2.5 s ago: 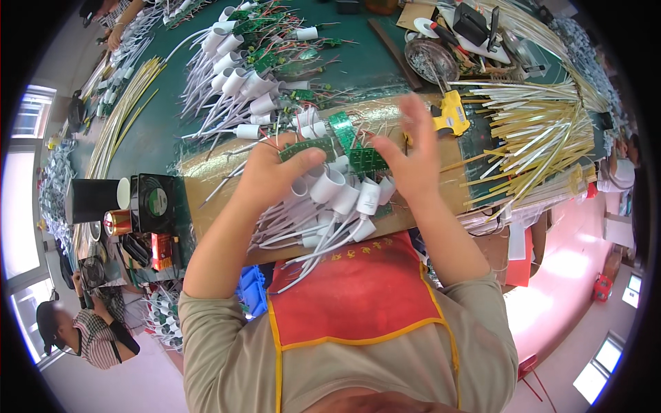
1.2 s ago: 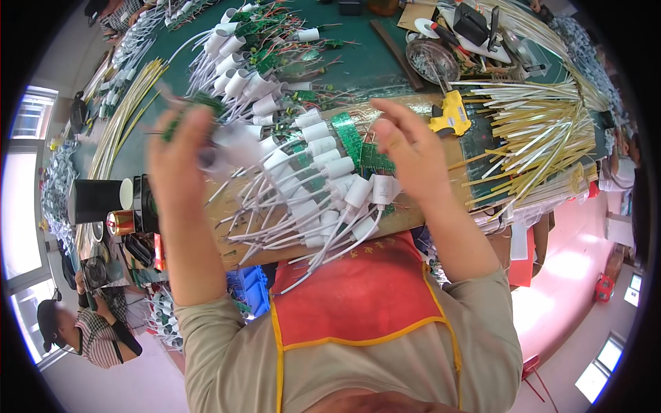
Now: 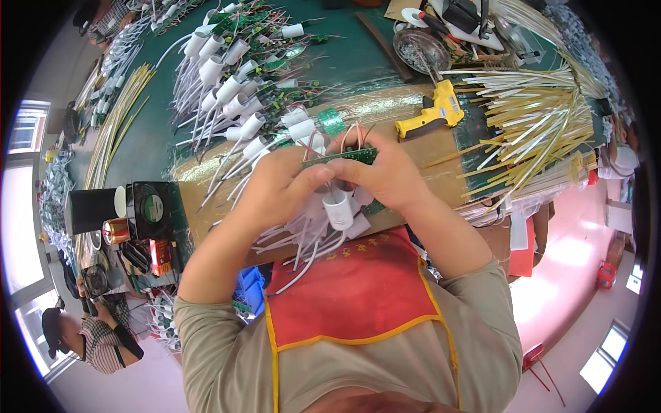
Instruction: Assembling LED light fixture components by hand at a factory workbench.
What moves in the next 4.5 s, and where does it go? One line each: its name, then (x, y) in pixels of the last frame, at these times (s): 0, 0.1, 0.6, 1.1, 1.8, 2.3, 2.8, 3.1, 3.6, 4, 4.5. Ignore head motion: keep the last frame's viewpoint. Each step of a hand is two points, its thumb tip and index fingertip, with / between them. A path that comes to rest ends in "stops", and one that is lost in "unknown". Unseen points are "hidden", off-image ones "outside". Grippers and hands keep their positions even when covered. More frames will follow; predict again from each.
short green circuit board section with white sockets: (339, 173) (336, 178) (321, 182) (317, 178) (313, 202) (244, 179) (154, 39) hidden hidden hidden hidden
long green circuit board strip with white sockets: (325, 129) (325, 129) (325, 129) (325, 129) (325, 129) (325, 129) (344, 163) (344, 166) (344, 180) (330, 200) (327, 197)
left hand: (327, 173)/(317, 177) (322, 180)/(318, 185) (324, 176)/(321, 178) (324, 177)/(319, 176) (327, 201)/(323, 189) (235, 155)/(251, 146) (183, 31)/(169, 23) (274, 32)/(238, 1) (275, 47)/(243, 4) (314, 171)/(310, 142) (308, 178)/(306, 161)
right hand: (333, 168)/(334, 153) (329, 176)/(328, 160) (320, 168)/(322, 156) (325, 165)/(321, 154) (329, 160)/(323, 161) (365, 136)/(357, 119) (361, 170)/(363, 147) (357, 173)/(363, 146) (352, 174)/(357, 156) (352, 213)/(347, 170) (306, 150)/(323, 139)

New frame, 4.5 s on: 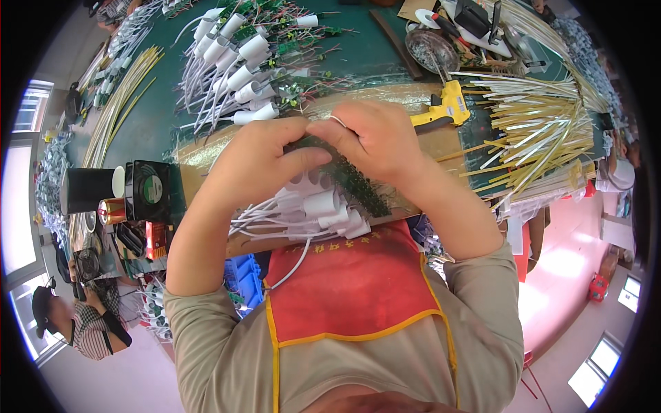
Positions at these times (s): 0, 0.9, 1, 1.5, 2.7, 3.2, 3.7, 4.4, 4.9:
long green circuit board strip with white sockets: (339, 181) (330, 171) (330, 171) (322, 173) (321, 170) stops
left hand: (319, 162)/(317, 146) (283, 151)/(286, 138) (285, 151)/(286, 139) (274, 161)/(280, 147) (286, 158)/(280, 145) (279, 156)/(279, 142) (286, 156)/(279, 144) (270, 151)/(267, 141) (273, 152)/(269, 143)
right hand: (319, 134)/(336, 125) (331, 139)/(343, 138) (337, 130)/(345, 131) (347, 182)/(352, 166) (351, 170)/(374, 159) (380, 138)/(379, 125) (367, 167)/(374, 159) (382, 163)/(376, 150) (356, 162)/(355, 163)

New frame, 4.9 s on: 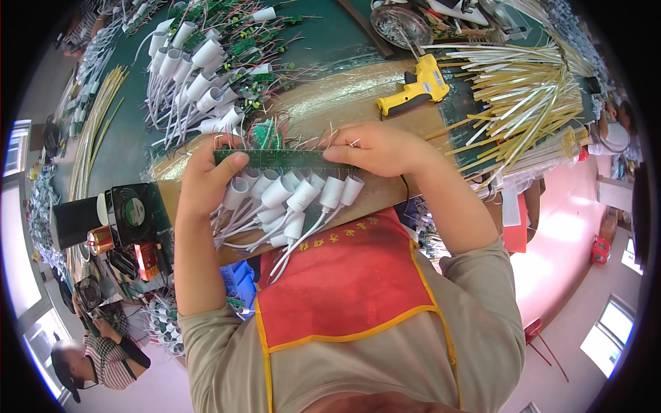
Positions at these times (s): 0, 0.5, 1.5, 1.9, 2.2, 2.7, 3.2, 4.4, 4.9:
long green circuit board strip with white sockets: (289, 167) (286, 166) (292, 167) (291, 173) (294, 171) (277, 162) (292, 155) (298, 144) (299, 152)
left hand: (242, 157)/(238, 149) (243, 155)/(242, 145) (254, 157)/(249, 146) (259, 161)/(256, 142) (268, 169)/(267, 150) (230, 153)/(233, 143) (243, 153)/(230, 158) (263, 136)/(243, 142) (261, 148)/(257, 141)
right hand: (329, 156)/(329, 156) (326, 138)/(312, 138) (326, 108)/(329, 101) (248, 161)/(234, 130) (251, 151)/(258, 136) (366, 92)/(350, 78) (349, 138)/(340, 128) (348, 134)/(337, 127) (350, 130)/(340, 126)

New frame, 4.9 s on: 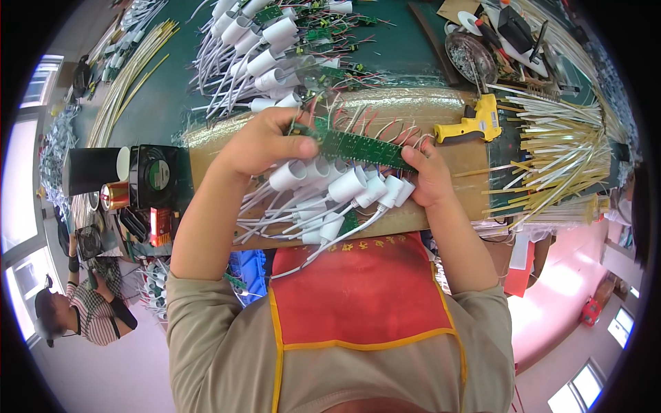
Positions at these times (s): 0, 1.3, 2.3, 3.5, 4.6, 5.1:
long green circuit board strip with white sockets: (353, 157) (356, 154) (365, 172) (357, 169) (380, 156) (380, 156)
snapped-off green circuit boards with white sockets: hidden hidden hidden hidden (308, 158) (322, 175)
left hand: (321, 146)/(313, 135) (302, 70)/(289, 67) (345, 158)/(332, 167) (341, 170)/(334, 150) (324, 154)/(311, 142) (331, 180)/(327, 160)
right hand: (405, 148)/(394, 140) (403, 149)/(390, 139) (401, 157)/(387, 147) (388, 158)/(379, 145) (383, 164)/(415, 119) (344, 169)/(346, 155)

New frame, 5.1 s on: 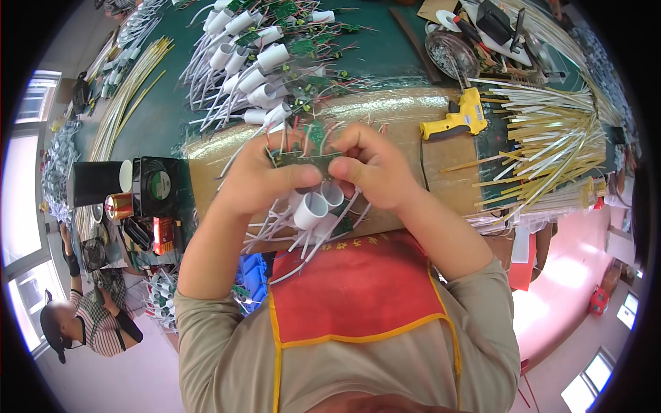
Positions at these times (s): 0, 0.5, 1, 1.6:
snapped-off green circuit boards with white sockets: (310, 176) (280, 158) outside hidden
left hand: (318, 179)/(314, 162) (293, 153)/(281, 137) outside (285, 18)/outside
right hand: (330, 169)/(332, 155) (340, 143)/(330, 120) (388, 161)/(400, 153) (382, 157)/(378, 135)

